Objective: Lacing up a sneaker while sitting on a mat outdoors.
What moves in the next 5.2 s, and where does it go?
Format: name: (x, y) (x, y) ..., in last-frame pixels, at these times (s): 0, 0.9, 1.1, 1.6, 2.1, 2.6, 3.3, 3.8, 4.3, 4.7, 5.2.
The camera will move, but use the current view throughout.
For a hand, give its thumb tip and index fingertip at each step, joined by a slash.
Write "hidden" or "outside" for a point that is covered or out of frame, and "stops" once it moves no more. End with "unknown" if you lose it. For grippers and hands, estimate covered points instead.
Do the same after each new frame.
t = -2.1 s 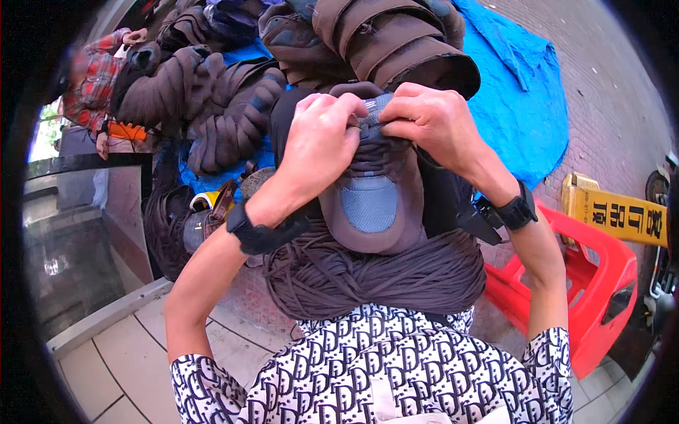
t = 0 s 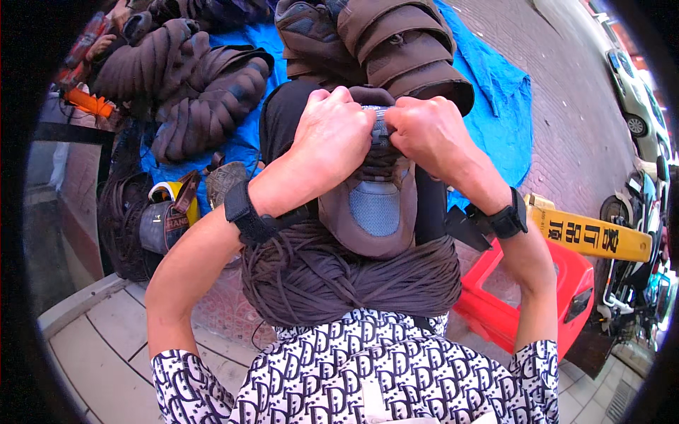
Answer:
left hand: (360, 136)/(360, 129) (358, 134)/(356, 130) (363, 132)/(365, 128) (363, 136)/(368, 127) (364, 135)/(367, 128) (364, 136)/(368, 127) (363, 135)/(368, 127) (360, 122)/(364, 116) (358, 122)/(358, 115) (354, 129)/(349, 126) (357, 135)/(359, 129)
right hand: (395, 129)/(397, 125) (396, 128)/(398, 126) (398, 124)/(400, 122) (400, 126)/(404, 123) (400, 127)/(405, 126) (396, 127)/(401, 126) (390, 125)/(399, 123) (408, 130)/(410, 124) (429, 122)/(426, 117) (422, 127)/(419, 120) (397, 125)/(402, 123)

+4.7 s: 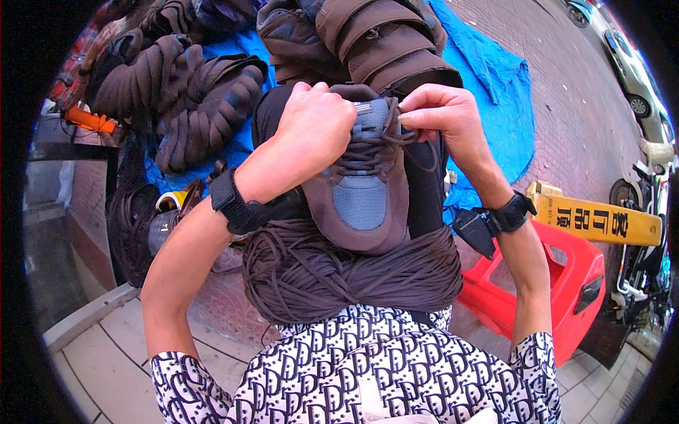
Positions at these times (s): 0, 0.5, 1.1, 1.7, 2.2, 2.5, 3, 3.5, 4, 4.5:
left hand: (340, 127)/(334, 124) (342, 132)/(344, 126) (346, 132)/(349, 124) (345, 118)/(344, 113) (352, 119)/(347, 101) (351, 112)/(347, 101) (354, 104)/(347, 101) stops
right hand: (404, 118)/(401, 112) (380, 118)/(385, 116) (380, 118)/(381, 116) (377, 120)/(371, 118) (370, 119)/(370, 121) (377, 118)/(373, 118) (378, 127)/(372, 121) (375, 136)/(366, 122) (387, 122)/(379, 104) (372, 119)/(370, 111)

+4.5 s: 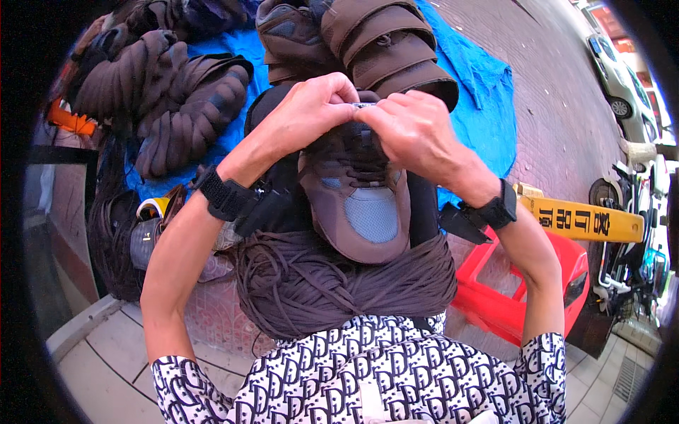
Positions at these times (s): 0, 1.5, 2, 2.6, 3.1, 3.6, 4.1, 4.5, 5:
dark brown shoelace: (366, 161) (365, 161) (359, 167) (372, 162) (369, 153) (375, 142) (368, 145) (360, 148) (358, 148)
left hand: (353, 109)/(351, 105) (356, 99)/(364, 87) (360, 96)/(368, 92) (369, 133)/(372, 110) (340, 100)/(337, 97) (127, 103)/(137, 96) (102, 130)/(109, 120) (109, 123)/(120, 111) (100, 126)/(110, 115)
right hand: (374, 128)/(373, 120) (370, 121)/(365, 114) (349, 118)/(351, 116) (381, 111)/(369, 91) (397, 123)/(391, 115) (494, 100)/(490, 94) (548, 121)/(547, 118) (513, 147)/(509, 143) (519, 148)/(522, 149)

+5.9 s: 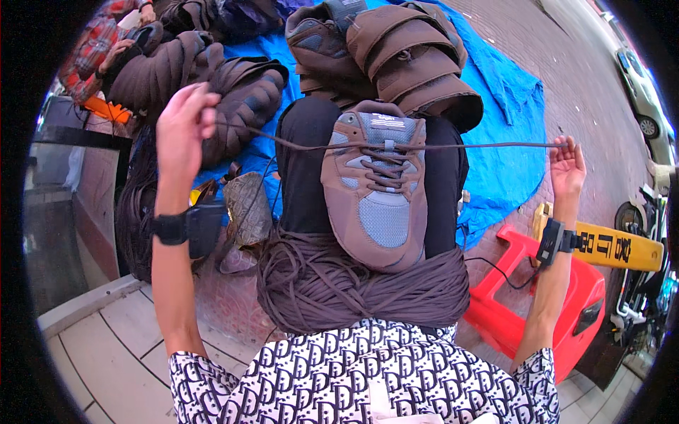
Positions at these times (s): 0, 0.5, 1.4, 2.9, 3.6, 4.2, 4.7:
brown and blue sneaker upper: (377, 185) (378, 185) (378, 190) (359, 185) (367, 189) stops
dark brown shoelace: (385, 161) (384, 163) (383, 177) (365, 163) (367, 169) stops
left hand: (207, 92)/(215, 84) (343, 133)/(345, 126) (340, 143)/(352, 125) (402, 99)/(391, 98) (385, 128)/(385, 131) (385, 138)/(387, 142) (386, 136)/(384, 136)
right hand: (567, 143)/(560, 131) (378, 132)/(370, 116) (365, 135)/(360, 114) (406, 147)/(406, 137) (402, 138)/(405, 136) (408, 147)/(410, 139) (403, 158)/(408, 157)

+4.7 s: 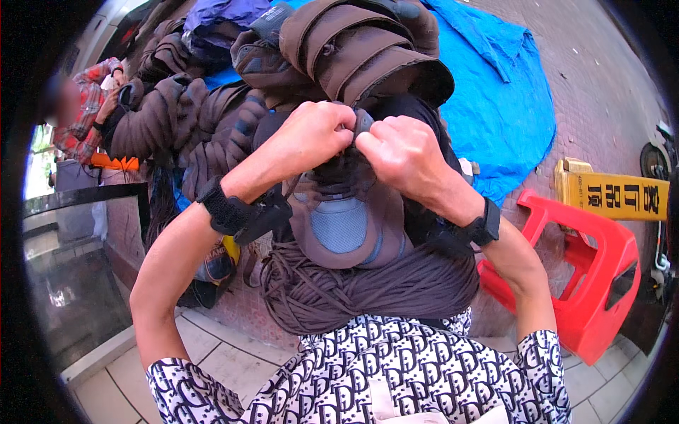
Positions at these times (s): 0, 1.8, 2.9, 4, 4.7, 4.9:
brown and blue sneaker upper: (346, 191) (347, 192) (355, 192) (348, 189) (361, 200) (360, 201)
dark brown shoelace: (336, 175) (335, 180) (359, 192) (321, 218) (305, 252) (316, 243)
left hand: (348, 132)/(348, 132) (348, 142)/(350, 146) (351, 179)/(357, 158) (372, 243)/(381, 188) (384, 264)/(402, 207) (381, 262)/(402, 207)
right hand: (366, 151)/(371, 149) (374, 148)/(372, 134) (380, 160)/(369, 134) (410, 192)/(406, 165) (414, 208)/(415, 188) (417, 211)/(421, 192)

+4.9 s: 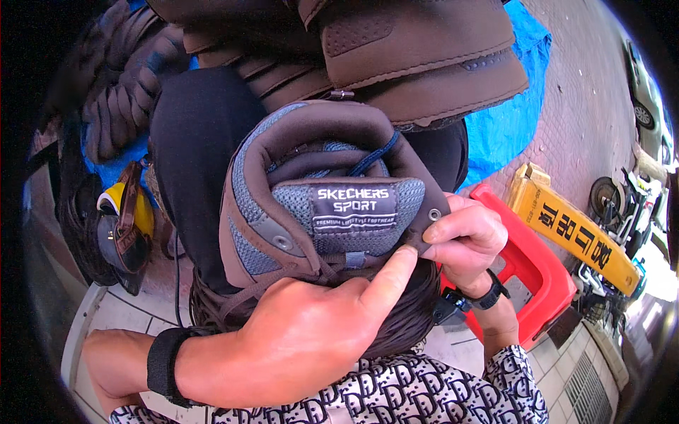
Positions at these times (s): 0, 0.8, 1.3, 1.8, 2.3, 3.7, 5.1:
brown and blue sneaker upper: (331, 217) (331, 214) (330, 214) (330, 249) (346, 278) (338, 240) (318, 207)
dark brown shoelace: (265, 286) (303, 265) (299, 257) (340, 260) (359, 283) (355, 232) (327, 216)
left hand: (358, 314)/(400, 251) (357, 305)/(401, 244) (357, 294)/(400, 239) (358, 181)/(357, 172) (364, 216)/(402, 210) (380, 132)/(358, 47) (338, 279)/(357, 258)
right hand: (410, 246)/(426, 228) (440, 230)/(422, 203) (422, 226)/(420, 206) (380, 202)/(396, 180) (384, 211)/(374, 168) (345, 123)/(338, 124) (365, 74)/(347, 83)

